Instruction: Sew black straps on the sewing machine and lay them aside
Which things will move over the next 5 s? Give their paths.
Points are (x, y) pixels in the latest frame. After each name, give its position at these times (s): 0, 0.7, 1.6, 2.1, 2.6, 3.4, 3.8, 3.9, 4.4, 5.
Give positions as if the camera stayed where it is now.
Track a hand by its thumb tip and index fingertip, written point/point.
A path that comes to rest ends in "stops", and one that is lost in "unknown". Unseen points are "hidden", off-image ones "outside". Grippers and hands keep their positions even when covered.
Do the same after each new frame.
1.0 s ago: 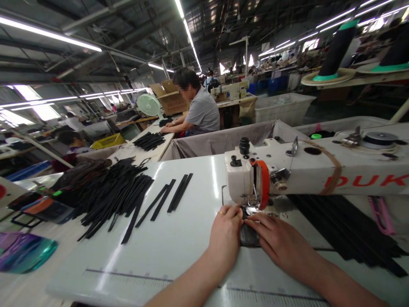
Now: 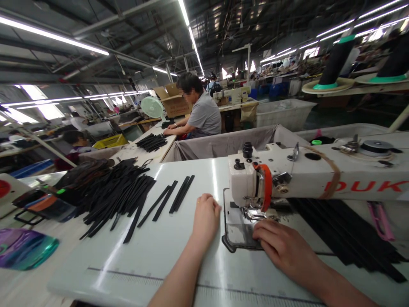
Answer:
black fabric strap: (233, 206) (216, 194) (254, 252) (253, 245) (252, 245) (253, 241) (250, 229) (249, 226) (247, 213) (246, 213)
left hand: (217, 207)/(219, 208) (204, 199)/(204, 200) (237, 215)/(233, 218) (244, 221)/(247, 223) (245, 224)/(246, 228) (245, 221)/(248, 224) (245, 226)/(249, 227) (245, 225)/(249, 227) (246, 223)/(251, 226) (245, 222)/(250, 221)
right hand: (262, 235)/(256, 242) (263, 236)/(255, 243) (265, 255)/(242, 249) (267, 245)/(244, 234) (269, 251)/(245, 239) (268, 245)/(244, 233) (264, 243)/(255, 249) (263, 242)/(254, 247) (262, 229)/(249, 222) (262, 229)/(248, 220)

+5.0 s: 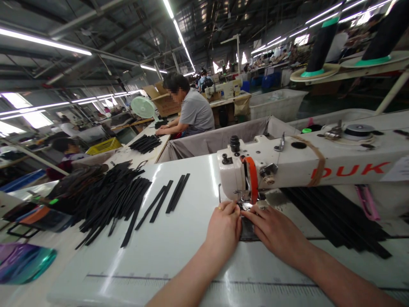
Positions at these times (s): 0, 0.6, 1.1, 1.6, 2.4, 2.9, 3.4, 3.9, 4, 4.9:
black fabric strap: (240, 207) (240, 207) (241, 209) (211, 199) (175, 189) stops
black fabric strap: hidden hidden hidden hidden (292, 196) (266, 251) (256, 253) (252, 252) (252, 251) (252, 243)
right hand: (256, 222)/(243, 214) (257, 222)/(244, 214) (256, 224)/(244, 216) (254, 227)/(244, 220) (295, 200)/(294, 203) (260, 237)/(256, 238) (258, 246)/(241, 242) (259, 246)/(241, 236) (260, 246)/(240, 235) (261, 238)/(240, 228)

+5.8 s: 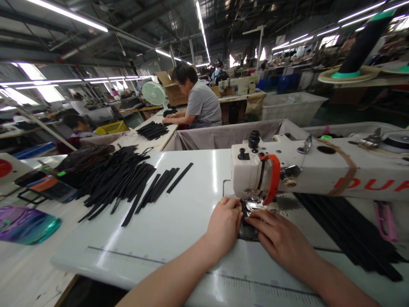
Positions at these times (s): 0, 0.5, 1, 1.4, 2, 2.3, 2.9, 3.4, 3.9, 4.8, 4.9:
black fabric strap: (245, 211) (245, 207) (245, 206) (241, 208) (244, 238) (246, 240) (248, 237) (247, 227) (245, 210) (245, 206) (245, 206)
left hand: (242, 212)/(244, 217) (243, 212)/(245, 215) (243, 209)/(243, 214) (236, 204)/(242, 204) (238, 212)/(238, 218) (241, 221)/(245, 221) (243, 217)/(246, 219) (242, 214)/(246, 217) (243, 215)/(245, 217) (245, 211)/(245, 214) (245, 211)/(244, 215)
right hand: (260, 228)/(245, 220) (261, 225)/(245, 217) (261, 224)/(245, 214) (261, 225)/(245, 215) (253, 232)/(241, 222) (255, 238)/(243, 228) (256, 233)/(245, 226) (258, 238)/(249, 242) (256, 227)/(246, 223) (254, 223)/(245, 213) (254, 223)/(245, 214)

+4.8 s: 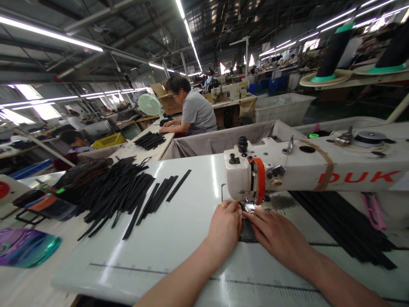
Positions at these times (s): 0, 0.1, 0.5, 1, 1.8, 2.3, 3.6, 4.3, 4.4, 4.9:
black fabric strap: (243, 208) (244, 208) (244, 208) (243, 209) (179, 189) stops
black fabric strap: hidden hidden hidden hidden (261, 218) (268, 260) (255, 263) (255, 261) (255, 261) (255, 258)
left hand: (243, 213)/(244, 216) (244, 213)/(244, 218) (243, 212)/(244, 217) (240, 210)/(241, 211) (251, 217)/(247, 233) (241, 218)/(236, 223) (243, 214)/(246, 225) stops
right hand: (254, 225)/(244, 215) (254, 225)/(244, 216) (254, 224)/(244, 215) (260, 219)/(251, 215) (278, 220)/(270, 217) (264, 241)/(242, 238) (262, 237)/(244, 224) (262, 237)/(243, 223) stops

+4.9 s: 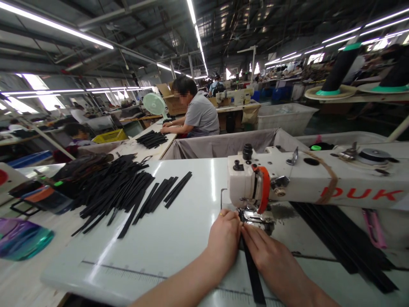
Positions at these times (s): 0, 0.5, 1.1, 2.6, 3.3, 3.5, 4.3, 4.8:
black fabric strap: (252, 267) (255, 265) (254, 255) (243, 219) (244, 216) (244, 218) (245, 250) (247, 251)
right hand: (260, 243)/(241, 228) (261, 243)/(242, 231) (258, 237)/(243, 229) (257, 233)/(245, 228) (256, 235)/(244, 226) (256, 235)/(245, 229) (251, 245)/(240, 236) (252, 241)/(242, 235)

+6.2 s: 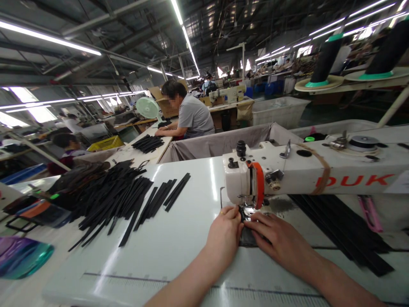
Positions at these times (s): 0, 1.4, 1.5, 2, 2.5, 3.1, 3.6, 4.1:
black fabric strap: (243, 215) (244, 213) (243, 214) (222, 186) (179, 195) stops
black fabric strap: hidden hidden hidden (307, 204) (252, 230) (255, 273) (253, 266) (251, 258)
left hand: (241, 223)/(245, 223) (242, 219)/(244, 217) (241, 221)/(245, 219) (225, 202)/(226, 206) (260, 229)/(254, 240) (239, 223)/(239, 226) (239, 219)/(245, 230) (240, 218)/(243, 230)
right hand: (253, 229)/(244, 224) (255, 230)/(245, 223) (255, 231)/(245, 225) (309, 205)/(304, 203) (266, 232)/(252, 224) (264, 250)/(240, 238) (263, 244)/(241, 230) (262, 243)/(240, 229)

